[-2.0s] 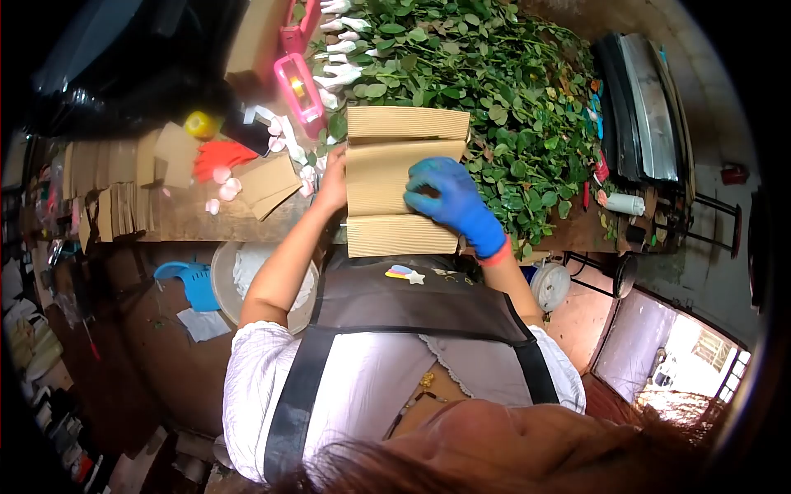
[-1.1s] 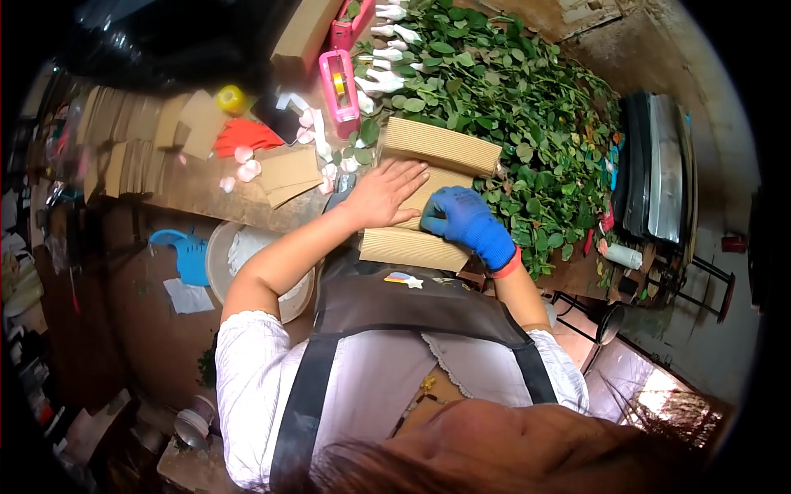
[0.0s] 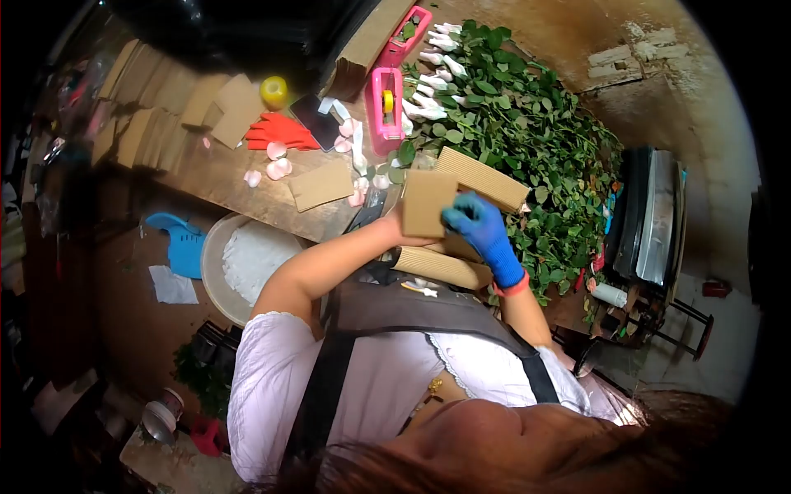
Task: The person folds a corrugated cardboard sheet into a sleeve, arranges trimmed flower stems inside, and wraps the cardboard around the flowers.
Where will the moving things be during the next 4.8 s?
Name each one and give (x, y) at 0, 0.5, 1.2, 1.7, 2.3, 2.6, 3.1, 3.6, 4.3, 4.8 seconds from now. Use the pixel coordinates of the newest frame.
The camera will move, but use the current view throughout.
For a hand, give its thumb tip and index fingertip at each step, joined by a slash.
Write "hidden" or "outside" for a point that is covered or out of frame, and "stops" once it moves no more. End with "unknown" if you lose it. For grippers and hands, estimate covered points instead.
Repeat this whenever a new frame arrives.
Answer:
small cardboard piece: (428, 204) (434, 218) (434, 216) (434, 217) (437, 219) (440, 222) (437, 221) (436, 221) (432, 204) (432, 204)
leafy rose stem: hidden hidden hidden hidden hidden hidden hidden hidden (532, 121) (506, 237)
left hand: (443, 232)/(454, 207) (344, 132)/(328, 122) (327, 115)/(286, 105) (320, 193)/(303, 175) (369, 191)/(380, 182) (440, 241)/(463, 212) (436, 247)/(464, 209) (436, 231)/(458, 214) (437, 228)/(450, 222) (434, 246)/(438, 217)
right hand: (442, 214)/(443, 212) (452, 228)/(456, 234) (452, 228)/(457, 236) (452, 228)/(456, 236) (453, 228)/(459, 234) (450, 227)/(459, 233) (436, 263)/(438, 250) (508, 226)/(512, 218) (546, 132)/(548, 129) (552, 252)/(551, 237)

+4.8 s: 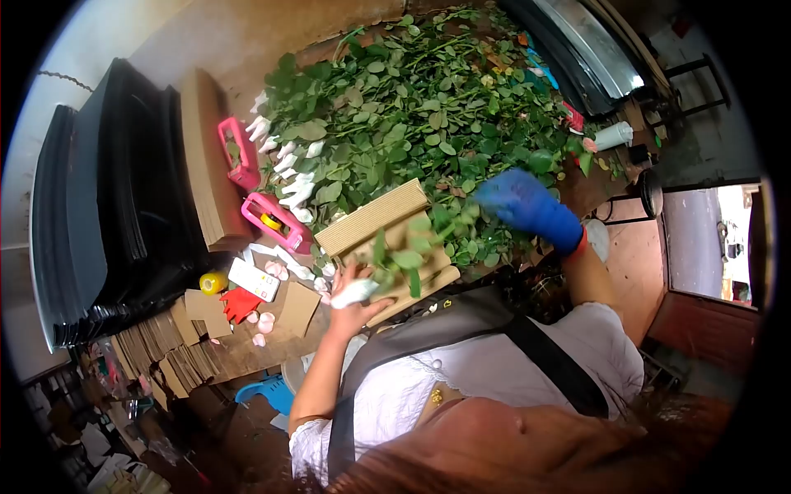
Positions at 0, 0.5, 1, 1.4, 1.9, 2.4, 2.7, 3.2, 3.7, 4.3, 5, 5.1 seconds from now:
large corrugated cardboard sheet: (388, 251) (389, 250) (388, 247) (389, 249) (380, 263) (383, 251) (386, 245) (387, 243) (383, 239) stops
leafy rose stem: (426, 247) (432, 273) (432, 273) (432, 273) (432, 273) (432, 273) (432, 273) hidden hidden hidden hidden hidden
leafy rose stem: hidden hidden (377, 146) (449, 128) (384, 283) (439, 256) (442, 249) (442, 249) hidden hidden hidden hidden
leafy rose stem: hidden hidden hidden hidden hidden hidden hidden (373, 166) (430, 236) (430, 236) hidden hidden
leafy rose stem: hidden hidden hidden hidden hidden hidden hidden hidden hidden (357, 154) (432, 228) (432, 228)
left hand: (389, 298)/(372, 273) (390, 303)/(383, 288) (389, 303)/(385, 289) (390, 303)/(386, 290) (382, 297)/(378, 283) (389, 303)/(382, 274) (389, 299)/(384, 277) (382, 289)/(379, 277) (385, 283)/(376, 263) (376, 277)/(377, 266) (378, 275)/(365, 249) (378, 276)/(362, 250)
right hand: (490, 206)/(474, 197) (421, 153)/(409, 143) (433, 125)/(415, 112) (485, 129)/(471, 120) (414, 253)/(387, 252) (492, 237)/(485, 231) (429, 153)/(417, 139) (435, 150)/(414, 139) (451, 174)/(442, 170) (420, 121)/(410, 112) (474, 189)/(466, 179) (442, 142)/(434, 129)

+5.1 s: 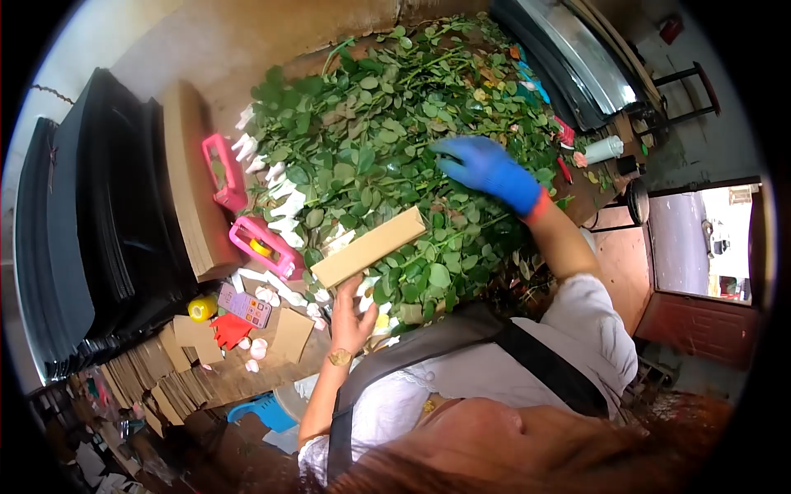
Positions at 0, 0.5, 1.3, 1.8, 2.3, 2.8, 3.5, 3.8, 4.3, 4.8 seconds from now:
leafy rose stem: hidden (339, 141) (361, 171) (380, 175) (378, 184) hidden hidden hidden hidden hidden
leafy rose stem: hidden hidden hidden hidden hidden (325, 118) (342, 140) (335, 129) (343, 146) hidden
right hand: (442, 168)/(433, 154) (379, 142)/(377, 140) (403, 159)/(384, 153) (439, 166)/(418, 154) (443, 166)/(426, 151) (364, 104)/(357, 99) (388, 138)/(380, 123) (374, 105)/(363, 95) (410, 144)/(401, 133) (337, 116)/(323, 110)

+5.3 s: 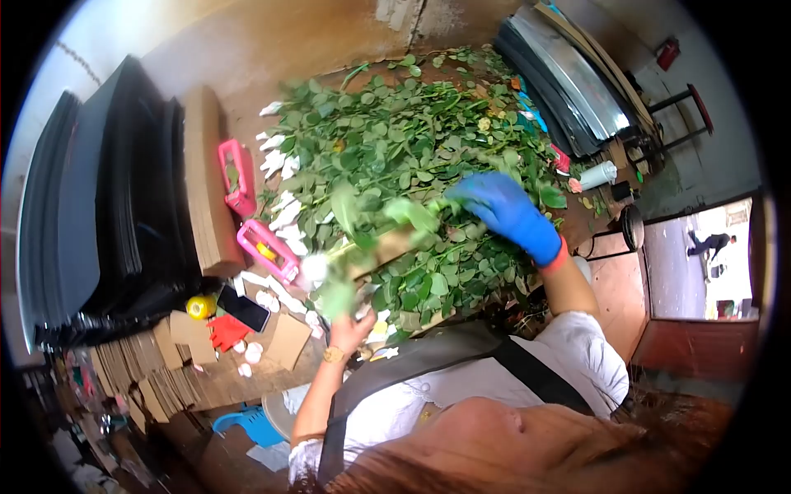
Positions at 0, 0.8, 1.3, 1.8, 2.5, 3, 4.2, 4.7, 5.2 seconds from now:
large corrugated cardboard sheet: (381, 263) (387, 296) stops
leafy rose stem: (395, 225) (400, 255) (407, 261) (405, 263) (406, 268) (394, 271) (400, 290) stops
left hand: (371, 312)/(360, 287) (374, 306)/(353, 282) (351, 300)/(350, 304) (352, 303)/(351, 308) (350, 321)/(337, 327) (321, 331)/(322, 340) (369, 337)/(360, 339) (324, 355)/(324, 359) (383, 334)/(343, 302)
right hand: (468, 203)/(449, 191) (387, 276)/(395, 265) (384, 276)/(393, 265) (388, 284)/(390, 265) (388, 296)/(391, 269) (393, 299)/(388, 273) (396, 326)/(390, 314) (401, 316)/(403, 314) (399, 322)/(399, 317)

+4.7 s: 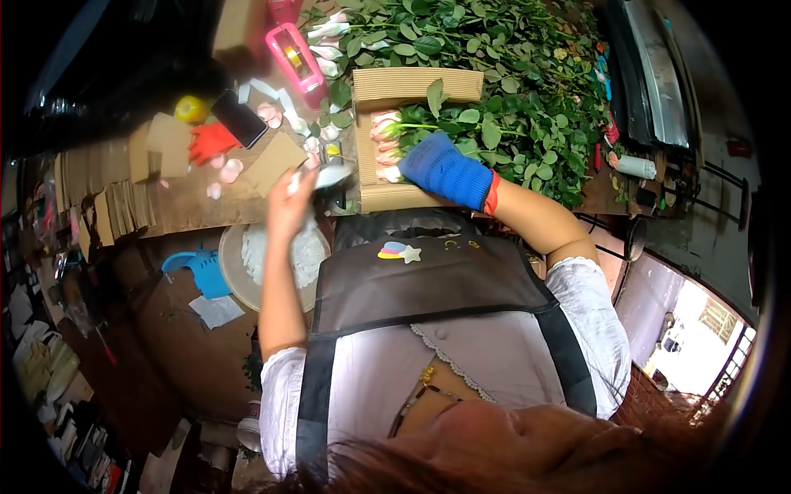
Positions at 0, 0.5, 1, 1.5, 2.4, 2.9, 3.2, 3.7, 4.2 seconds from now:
leafy rose stem: (442, 128) (442, 128) (442, 128) (444, 128) (436, 112) stops
left hand: (317, 180)/(313, 187) (392, 179)/(362, 128) (390, 176)/(368, 126) (395, 167)/(376, 131) (390, 150)/(370, 123) (394, 135)/(379, 126) (393, 135)/(377, 125) (392, 134)/(379, 123) (374, 139)/(361, 126)
right hand: (419, 169)/(420, 169) (415, 173)/(416, 169) (406, 165)/(409, 157) (404, 150)/(412, 144) (403, 131)/(402, 117) (408, 137)/(409, 117) (415, 129)/(419, 114) (398, 120)/(404, 118) (408, 130)/(402, 104)

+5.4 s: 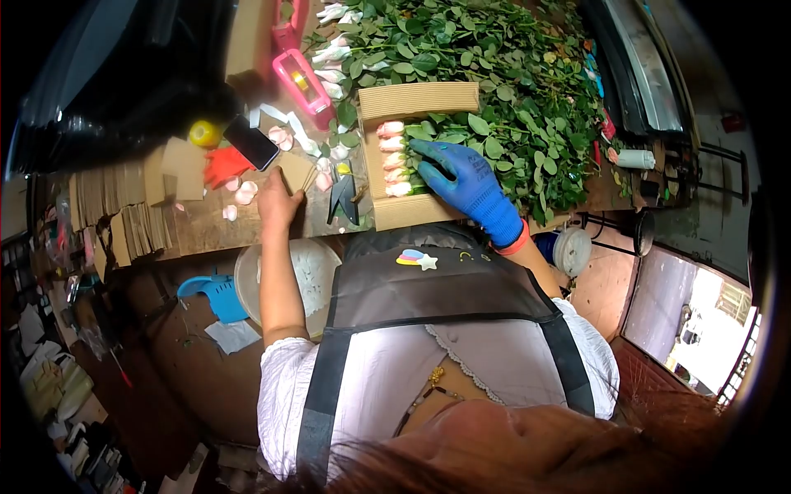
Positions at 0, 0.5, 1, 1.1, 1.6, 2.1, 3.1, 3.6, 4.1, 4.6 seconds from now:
small cardboard piece: (292, 174) (390, 159) (412, 158) (406, 157) (405, 157) (405, 142) hidden hidden hidden hidden
dark stapler: (342, 196) (342, 196) (342, 196) hidden hidden hidden hidden (345, 185) (343, 177) (360, 181)
left hand: (300, 191)/(278, 168) (398, 180)/(355, 133) (334, 167)/(319, 146) (355, 164)/(353, 149) (408, 190)/(410, 129) (401, 156)/(410, 129) (404, 186)/(418, 167) (360, 201)/(341, 177) (356, 206)/(339, 174) (352, 205)/(346, 181)
right hand: (424, 170)/(415, 144) (402, 176)/(393, 160) (423, 145)/(433, 159) (417, 144)/(428, 157) (440, 182)/(452, 186) (441, 189)/(438, 155) (423, 138)/(414, 127) (430, 171)/(413, 152) stops

